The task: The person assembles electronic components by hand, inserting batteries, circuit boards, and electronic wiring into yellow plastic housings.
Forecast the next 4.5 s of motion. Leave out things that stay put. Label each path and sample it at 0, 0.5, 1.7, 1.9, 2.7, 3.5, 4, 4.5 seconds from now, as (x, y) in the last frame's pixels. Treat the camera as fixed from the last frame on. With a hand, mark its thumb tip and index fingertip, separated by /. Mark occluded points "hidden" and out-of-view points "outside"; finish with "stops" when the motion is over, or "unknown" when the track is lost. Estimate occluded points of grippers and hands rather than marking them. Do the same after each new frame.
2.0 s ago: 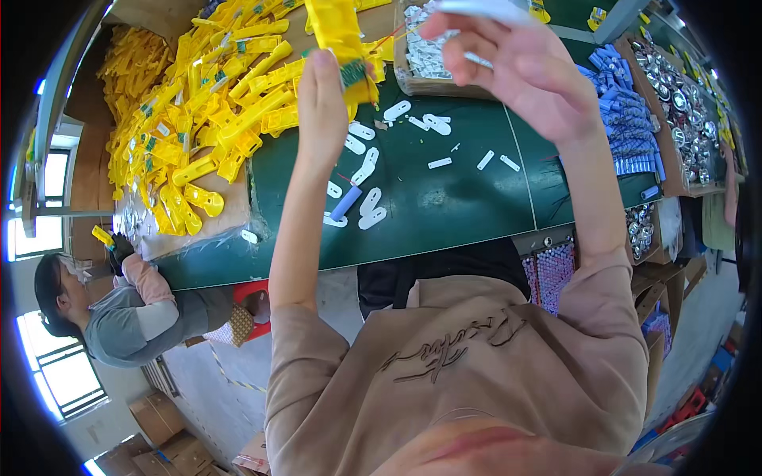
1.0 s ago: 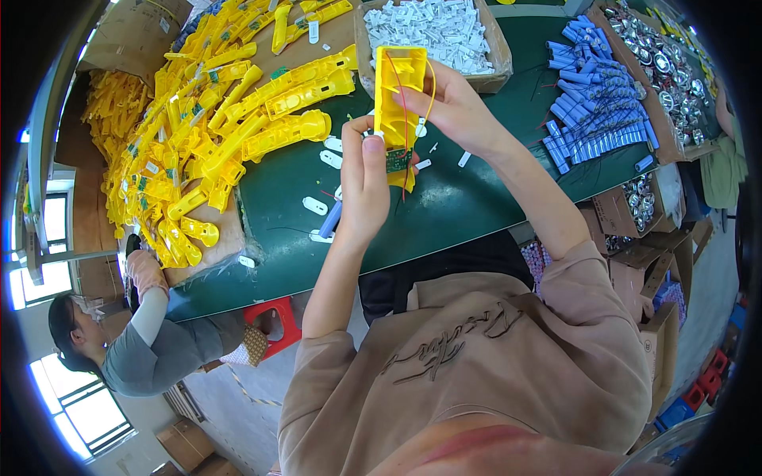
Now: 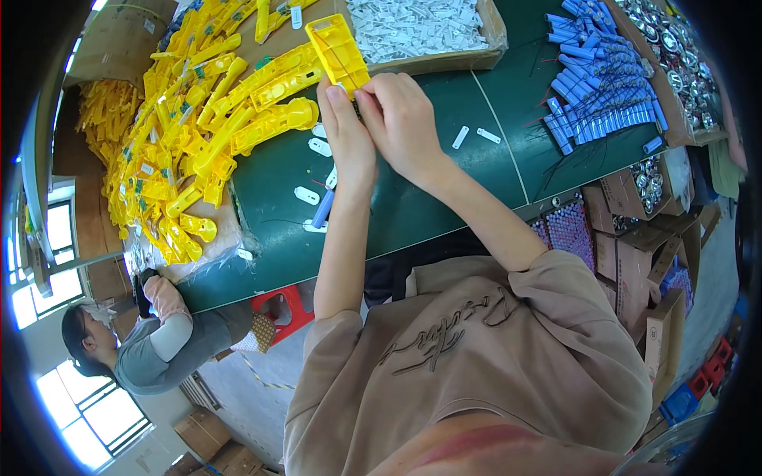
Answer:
yellow plastic housing with circuit board: (344, 69) (362, 46) (342, 84) (350, 86) (415, 94) (381, 97) (342, 99) (348, 93)
blue battery with wires: hidden hidden (510, 62) (516, 43) (433, 95) (386, 83) (492, 77) (502, 92)
left hand: (330, 90)/(341, 69) (371, 74)/(361, 49) (357, 109)/(340, 80) (361, 110)/(344, 81) (437, 136)/(414, 86) (403, 122)/(386, 88) (327, 112)/(347, 90) (342, 110)/(347, 80)
right hand: (360, 99)/(369, 99) (498, 57)/(483, 47) (504, 41)/(512, 27) (514, 49)/(517, 35) (428, 68)/(429, 56) (384, 93)/(386, 63) (488, 88)/(486, 44) (400, 128)/(411, 96)

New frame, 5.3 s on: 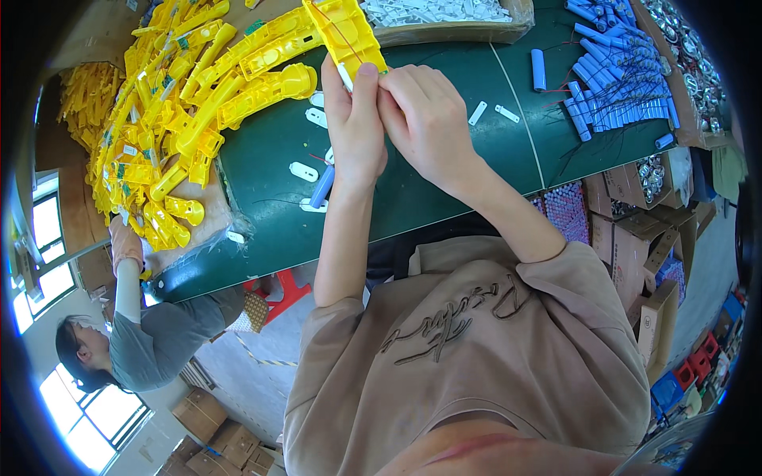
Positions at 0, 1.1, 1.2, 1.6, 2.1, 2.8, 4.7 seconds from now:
yellow plastic housing with circuit board: (355, 50) (390, 63) (387, 66) (378, 69) (351, 78) hidden (400, 82)
blue battery with wires: (538, 69) (404, 48) (396, 49) (378, 56) (338, 56) hidden (395, 64)
small white plastic plate: hidden hidden hidden hidden hidden outside (384, 17)
left hand: (360, 66)/(361, 47) (407, 89)/(390, 53) (404, 91)/(386, 55) (394, 91)/(382, 64) (355, 87)/(355, 70) unknown
right hand: (376, 95)/(388, 92) (399, 57)/(403, 22) (386, 58)/(395, 29) (376, 55)/(378, 29) outside outside (385, 52)/(366, 16)

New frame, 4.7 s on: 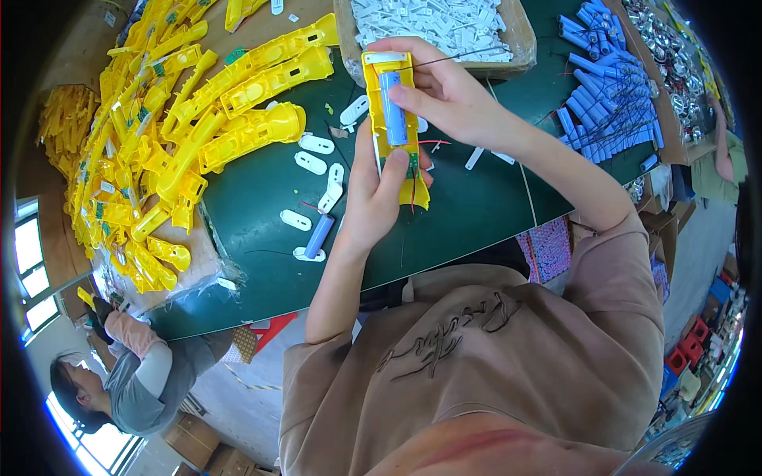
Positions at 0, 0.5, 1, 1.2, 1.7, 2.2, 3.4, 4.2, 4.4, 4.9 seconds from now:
yellow plastic housing with circuit board: (395, 125) outside outside outside outside outside hidden hidden hidden hidden
blue battery with wires: (393, 108) outside outside outside outside outside hidden hidden hidden hidden
yellow plastic housing with circuit board: (233, 12) (233, 12) outside outside outside outside (402, 105) (462, 197) (469, 212) (443, 167)
left hand: (402, 151)/(395, 113) (348, 124)/(310, 67) outside outside outside (150, 7)/outside (383, 114)/(392, 103) (391, 190)/(437, 175) (377, 191)/(419, 166) (354, 156)/(381, 114)
right hand: (388, 100)/(366, 55) outside outside outside outside outside (439, 15)/(421, 51) (449, 115)/(452, 82) (466, 193)/(472, 83) (439, 200)/(442, 177)

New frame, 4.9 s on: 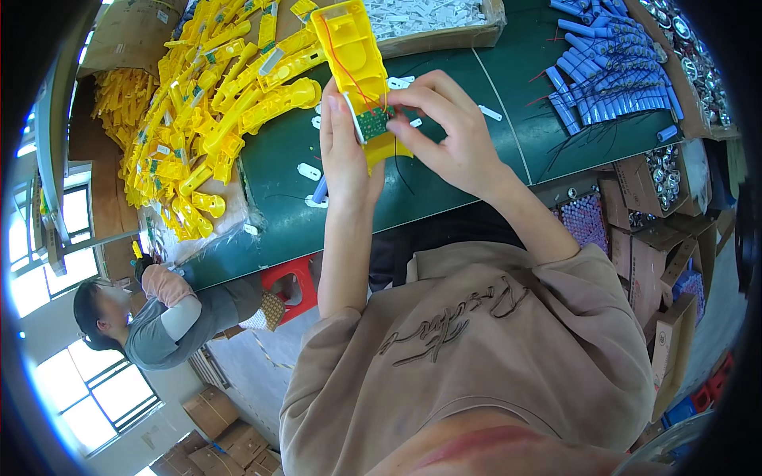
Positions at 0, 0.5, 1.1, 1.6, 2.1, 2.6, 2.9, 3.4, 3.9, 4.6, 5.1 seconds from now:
yellow plastic housing with circuit board: (361, 81) (356, 72) (367, 74) (352, 76) (356, 57) (379, 53) (369, 74) (371, 75) (373, 76) (390, 83) (380, 83)
blue battery with wires: (563, 113) (563, 113) (563, 113) (563, 113) (563, 113) (563, 113) (552, 111) (536, 107) (500, 94) (387, 67) (372, 65)
left hand: (326, 97)/(353, 70) (335, 92)/(345, 64) (362, 100)/(344, 71) (341, 98)/(344, 73) (360, 80)/(348, 58) (379, 71)/(371, 51) (367, 81)/(370, 63) unknown
right hand: (395, 127)/(392, 105) (396, 100)/(397, 90) (384, 91)/(390, 73) (376, 98)/(385, 98) (382, 100)/(390, 93) (398, 95)/(401, 85) (543, 91)/(542, 86) (544, 119)/(534, 108) (498, 97)/(495, 60) (390, 62)/(385, 42) (387, 58)/(383, 22)

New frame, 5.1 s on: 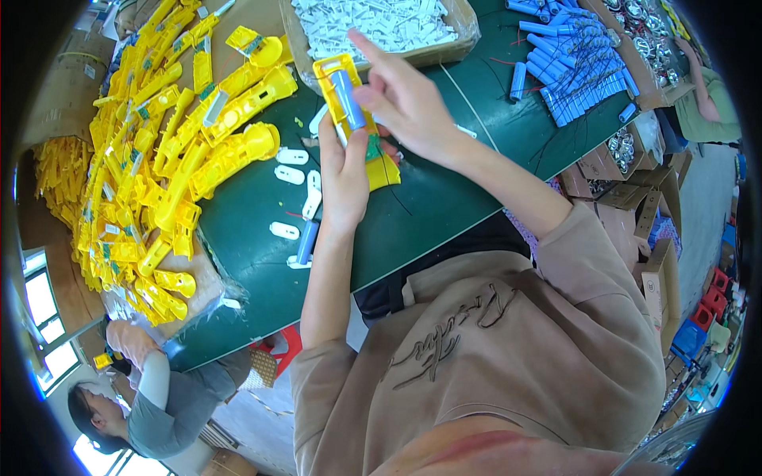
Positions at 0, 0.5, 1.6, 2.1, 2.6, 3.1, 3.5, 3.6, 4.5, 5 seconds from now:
yellow plastic housing with circuit board: (355, 119) (342, 117) (359, 109) (354, 107) (366, 111) (385, 121) (395, 126) (394, 124) outside outside
blue battery with wires: (348, 100) (333, 100) (355, 99) (353, 105) (366, 103) (385, 108) (395, 110) (392, 107) outside outside
small white plastic plate: hidden hidden (395, 10) (409, 57) (343, 61) (359, 60) (377, 61) (376, 59) hidden hidden
yellow plastic housing with circuit board: (254, 45) (254, 45) (254, 45) (254, 45) (254, 45) (254, 45) (254, 45) (254, 45) (258, 59) outside
left hand: (361, 129)/(353, 102) (349, 130)/(334, 103) (366, 131)/(348, 101) (366, 136)/(341, 101) (376, 139)/(352, 100) (384, 145)/(368, 104) (394, 146)/(386, 109) (392, 143)/(384, 106) (246, 41)/(242, 58) outside
right hand: (363, 90)/(353, 45) (404, 18)/(404, 13) (389, 19)/(394, 8) (413, 54)/(393, 40) (350, 56)/(354, 48) (360, 60)/(346, 54) (379, 67)/(356, 62) (387, 66)/(358, 50) outside outside

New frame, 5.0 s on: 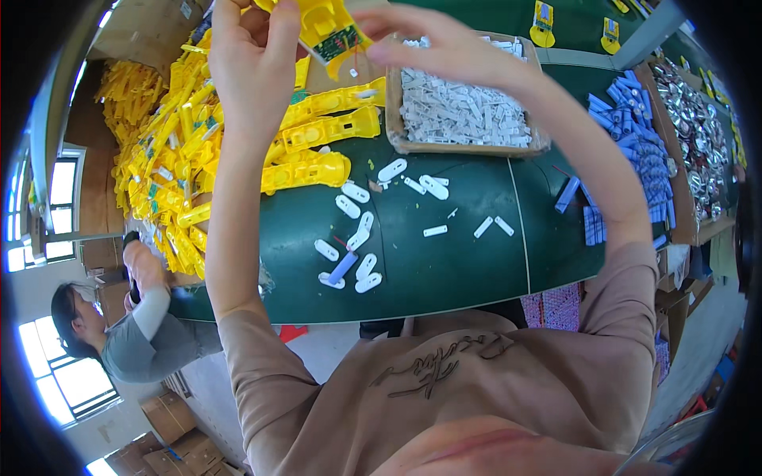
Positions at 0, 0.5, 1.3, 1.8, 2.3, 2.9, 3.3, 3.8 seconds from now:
yellow plastic housing with circuit board: (324, 26) (246, 138) (347, 202) (389, 202) (448, 240) (443, 217) (444, 203) (404, 182)
left hand: (281, 8)/(267, 2) (205, 160)/(223, 93) (340, 220)/(350, 175) (387, 225)/(382, 184) (426, 257)/(436, 225) (420, 243)/(425, 195) (433, 225)/(426, 181) (398, 203)/(397, 170)
right hand: (371, 52)/(359, 24) (331, 255)/(320, 181) (451, 280)/(398, 186) (440, 168)/(435, 206) (497, 157)/(447, 174) (466, 205)/(455, 160) (451, 210)/(456, 197) (417, 211)/(426, 211)

